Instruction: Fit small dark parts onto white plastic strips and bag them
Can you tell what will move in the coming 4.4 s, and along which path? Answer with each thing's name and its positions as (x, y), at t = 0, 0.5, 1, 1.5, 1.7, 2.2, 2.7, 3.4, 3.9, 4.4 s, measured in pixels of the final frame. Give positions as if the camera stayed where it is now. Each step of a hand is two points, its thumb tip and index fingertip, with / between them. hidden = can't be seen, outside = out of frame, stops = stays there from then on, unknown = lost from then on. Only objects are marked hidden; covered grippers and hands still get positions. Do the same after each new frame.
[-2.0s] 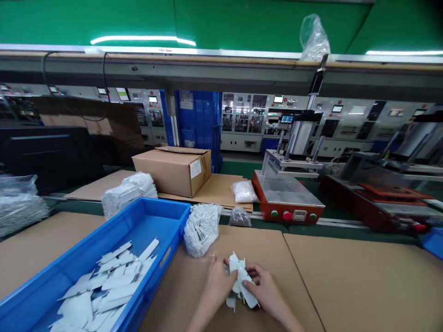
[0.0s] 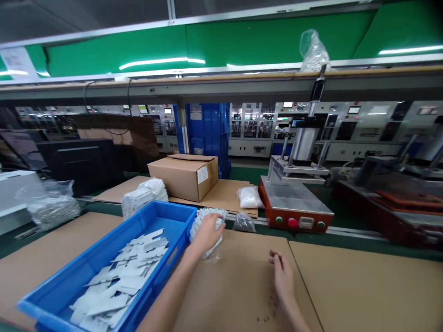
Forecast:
left hand: (221, 226)/(222, 219) (244, 222)/(244, 214) (203, 235)/(208, 228) (213, 231)/(217, 220) (207, 235)/(211, 225) (201, 237)/(209, 227) (195, 237)/(205, 229) (197, 236)/(202, 231) (201, 242)/(202, 232) (211, 236)/(206, 229)
right hand: (275, 256)/(271, 254) (277, 253)/(271, 254) (272, 255)/(267, 256) (271, 256)/(268, 258) (271, 257)/(267, 258) (270, 257)/(267, 259) (270, 257)/(266, 259) (270, 259)/(266, 260) stops

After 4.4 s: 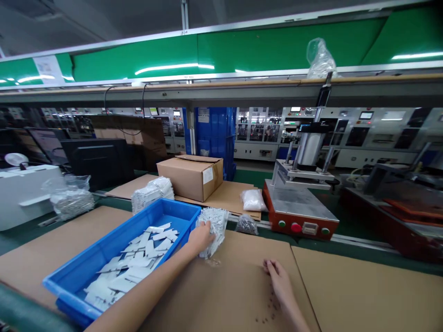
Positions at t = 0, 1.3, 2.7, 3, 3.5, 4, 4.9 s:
bunch of white plastic strips: hidden (219, 235) (231, 261) (232, 264) (236, 268) (242, 287) (225, 254)
left hand: (214, 235)/(209, 228) (220, 220)/(216, 225) (236, 251)/(234, 256) (237, 255)/(236, 249) (243, 271)/(244, 269) (247, 296)/(249, 295) (231, 252)/(231, 254)
right hand: (268, 261)/(265, 264) (260, 263)/(256, 261) (243, 264)/(245, 267) (244, 266)/(244, 269) (243, 273)/(242, 256) (247, 271)/(246, 266) (253, 279)/(252, 282)

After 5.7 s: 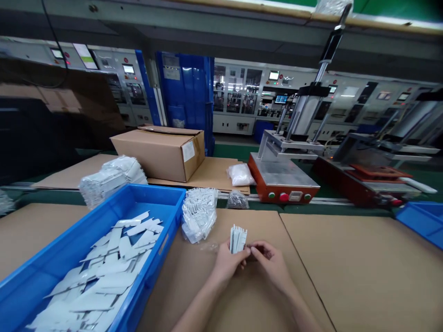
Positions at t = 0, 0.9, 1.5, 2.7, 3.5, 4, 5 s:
left hand: (251, 250)/(245, 249) (247, 247)/(246, 242) (244, 245)/(243, 240) (246, 247)/(244, 243) (230, 246)/(231, 244) (245, 245)/(240, 248) (248, 248)/(245, 247)
right hand: (254, 249)/(250, 248) (256, 248)/(254, 247) (253, 248)/(252, 252) (253, 252)/(251, 256) (260, 249)/(259, 247) (260, 245)/(260, 245) (253, 252)/(252, 253)

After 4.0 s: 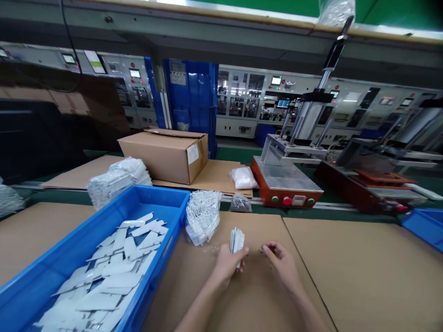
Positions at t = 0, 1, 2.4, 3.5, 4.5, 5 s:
left hand: (249, 248)/(244, 251) (252, 251)/(248, 250) (249, 248)/(247, 247) (235, 246)/(235, 245) (243, 251)/(243, 252) unknown
right hand: (264, 248)/(264, 248) (257, 255)/(256, 256) (259, 259)/(258, 264) (267, 248)/(267, 250) (264, 248)/(263, 250) (258, 253)/(256, 253)

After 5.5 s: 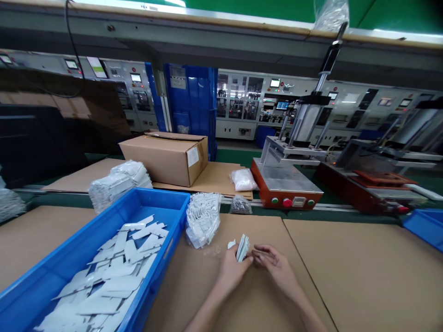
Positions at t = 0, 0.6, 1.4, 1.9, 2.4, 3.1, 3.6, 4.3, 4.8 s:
right hand: (261, 255)/(257, 249) (259, 259)/(259, 252) (262, 256)/(262, 250) (260, 256)/(259, 255) (259, 255)/(259, 254) (261, 252)/(260, 253) (256, 256)/(256, 256) (257, 255)/(254, 258) (257, 256)/(254, 260)

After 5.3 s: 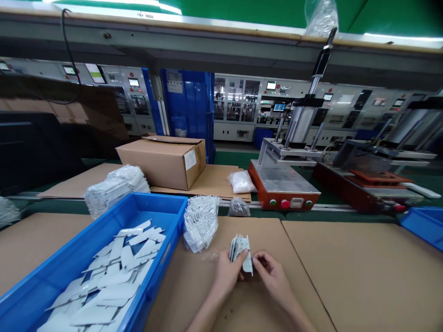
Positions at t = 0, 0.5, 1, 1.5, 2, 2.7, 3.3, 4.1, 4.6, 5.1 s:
bunch of white plastic strips: (241, 252) (241, 254) (230, 246) (236, 247) (238, 250) (241, 253) (239, 252) (242, 254) (236, 249) hidden
left hand: (248, 250)/(245, 259) (246, 252)/(245, 257) (236, 243)/(234, 249) (249, 251)/(245, 260) (251, 253)/(248, 262) (247, 253)/(245, 251) (244, 250)/(244, 251) (247, 253)/(245, 252) (236, 255)/(236, 253) unknown
right hand: (255, 259)/(254, 264) (253, 262)/(253, 269) (235, 302)/(233, 303) (254, 261)/(251, 264) (254, 262)/(253, 259) (252, 262)/(252, 263) (251, 261)/(249, 267) (253, 262)/(253, 270) (264, 261)/(263, 259) (258, 258)/(256, 258)

